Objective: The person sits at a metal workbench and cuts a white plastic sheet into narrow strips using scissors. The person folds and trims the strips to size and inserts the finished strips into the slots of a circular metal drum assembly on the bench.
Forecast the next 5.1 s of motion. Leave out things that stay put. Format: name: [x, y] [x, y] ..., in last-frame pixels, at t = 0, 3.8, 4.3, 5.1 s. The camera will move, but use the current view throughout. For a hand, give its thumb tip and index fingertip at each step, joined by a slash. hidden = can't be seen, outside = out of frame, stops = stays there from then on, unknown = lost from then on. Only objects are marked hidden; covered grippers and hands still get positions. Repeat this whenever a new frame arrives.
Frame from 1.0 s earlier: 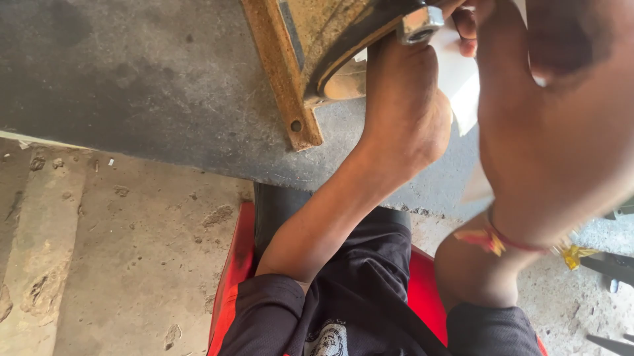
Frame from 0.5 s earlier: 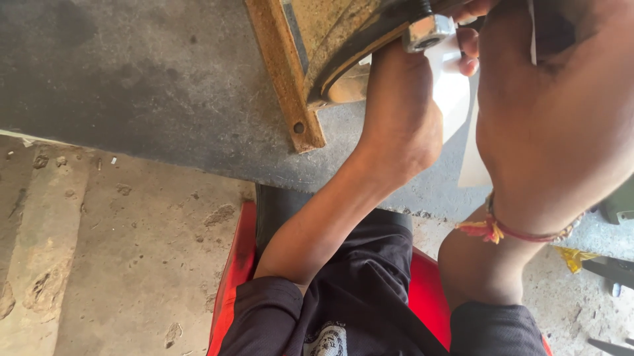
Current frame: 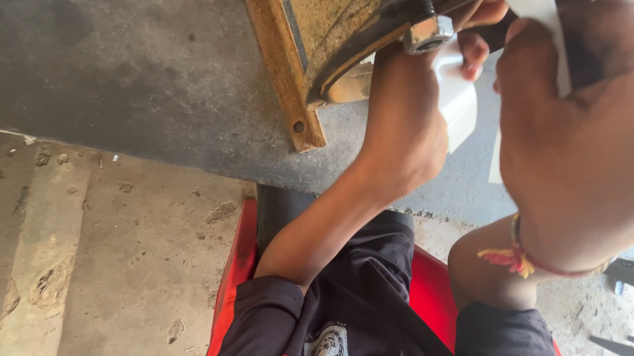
bunch of white plastic strips: [458, 99] [281, 221] [280, 220] [263, 210]
left hand: [455, 13]/[487, 7] [310, 219]/[314, 219] [304, 212]/[309, 213] [286, 206]/[293, 206]
right hand: [531, 57]/[518, 44] [458, 51]/[435, 68] [469, 28]/[440, 52] [455, 24]/[430, 38]

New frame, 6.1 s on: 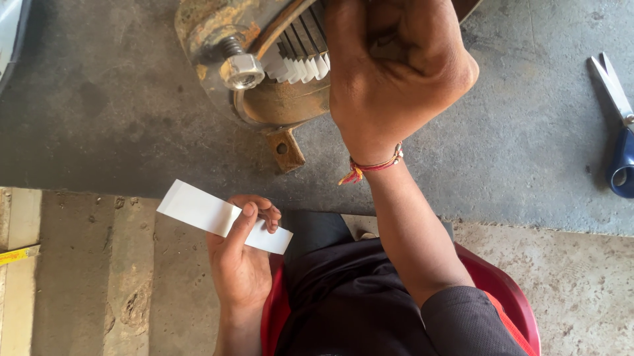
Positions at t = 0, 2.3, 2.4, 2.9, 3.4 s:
rusty metal motor stator drum: [287, 51] outside outside outside outside
bunch of white plastic strips: [224, 218] [112, 163] [131, 133] [319, 171] [272, 186]
left hand: [247, 208]/[258, 206] [140, 106]/[148, 45] [166, 101]/[166, 53] [319, 158]/[284, 106] [281, 164]/[270, 104]

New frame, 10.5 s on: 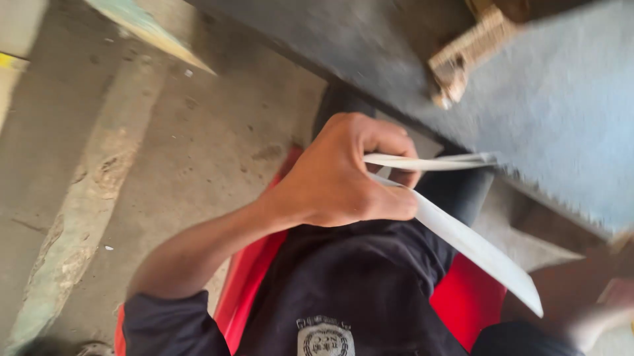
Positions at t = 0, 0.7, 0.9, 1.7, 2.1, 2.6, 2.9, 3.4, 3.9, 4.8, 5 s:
blue-handled scissors: hidden outside outside outside outside outside [603, 216] [549, 241] [547, 232] [538, 227] [537, 227]
bunch of white plastic strips: [416, 163] [518, 211] [525, 197] [563, 179] [559, 130] [560, 118] [570, 120] [587, 103] [576, 111] [576, 107] [576, 106]
folded white plastic strip: [466, 242] [494, 284] [493, 257] [548, 210] [501, 159] [507, 147] [516, 150] [526, 141] [509, 148] [513, 145] [513, 144]
left hand: [406, 202]/[396, 185] [491, 245]/[471, 233] [512, 241]/[495, 232] [569, 194]/[557, 190] [562, 158]/[553, 152] [568, 147]/[555, 144] [583, 144]/[567, 143] [600, 133]/[582, 133] [586, 144]/[567, 139] [587, 141]/[569, 136] [586, 139]/[570, 136]

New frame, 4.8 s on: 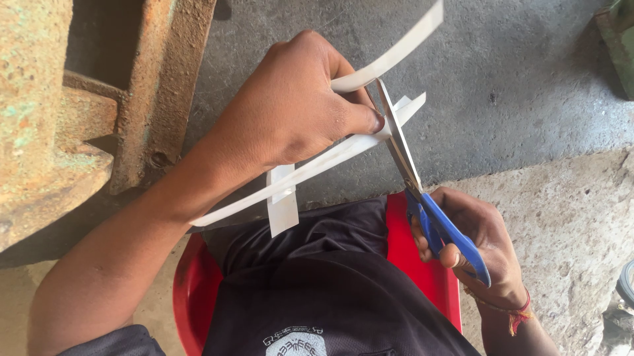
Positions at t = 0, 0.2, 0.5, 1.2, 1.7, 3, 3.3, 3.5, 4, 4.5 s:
blue-handled scissors: [415, 190] [415, 189] [414, 188] [420, 187] [478, 81] [462, 22] stops
bunch of white plastic strips: [347, 83] [346, 82] [347, 79] [347, 78] [336, 61] [300, 82] [291, 72] [292, 64] [313, 82] [318, 47]
folded white plastic strip: [312, 168] [312, 167] [310, 164] [286, 173] [304, 157] [373, 42] [378, 26] [377, 22] outside outside
left hand: [377, 121]/[365, 115] [375, 119]/[365, 114] [373, 118]/[363, 111] [374, 116]/[363, 105] [381, 99]/[374, 101] [347, 80]/[344, 80] [344, 59]/[345, 62] [345, 50]/[345, 52] outside/[346, 17] [285, 175]/[262, 175]
right hand: [450, 258]/[417, 218] [447, 258]/[418, 217] [441, 256]/[419, 215] [445, 254]/[423, 218] [481, 128]/[513, 118] outside outside outside outside outside

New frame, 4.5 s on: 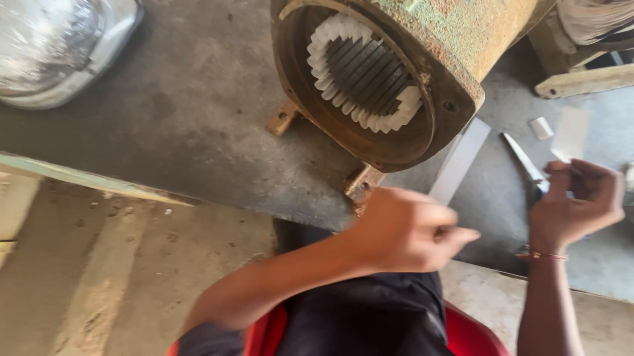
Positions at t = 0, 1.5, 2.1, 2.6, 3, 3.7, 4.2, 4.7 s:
folded white plastic strip: [570, 136] [538, 143] [520, 145] [528, 226] [527, 248] [505, 222] [510, 228] [505, 224]
folded white plastic strip: hidden hidden [271, 224] [481, 195] [494, 194] [502, 216] [511, 233] [506, 226]
left hand: [455, 223]/[437, 220] [355, 42]/[345, 35] [206, 262]/[210, 250] [494, 263]/[500, 260] [546, 235]/[518, 213] [517, 222]/[496, 228] [518, 196]/[509, 188] [517, 191]/[509, 195]
right hand: [558, 170]/[568, 166] [522, 172]/[525, 174] [505, 174]/[514, 169] [532, 234]/[523, 228] [519, 260]/[528, 261] [500, 243]/[507, 249] [495, 243]/[510, 252] [499, 240]/[504, 242]

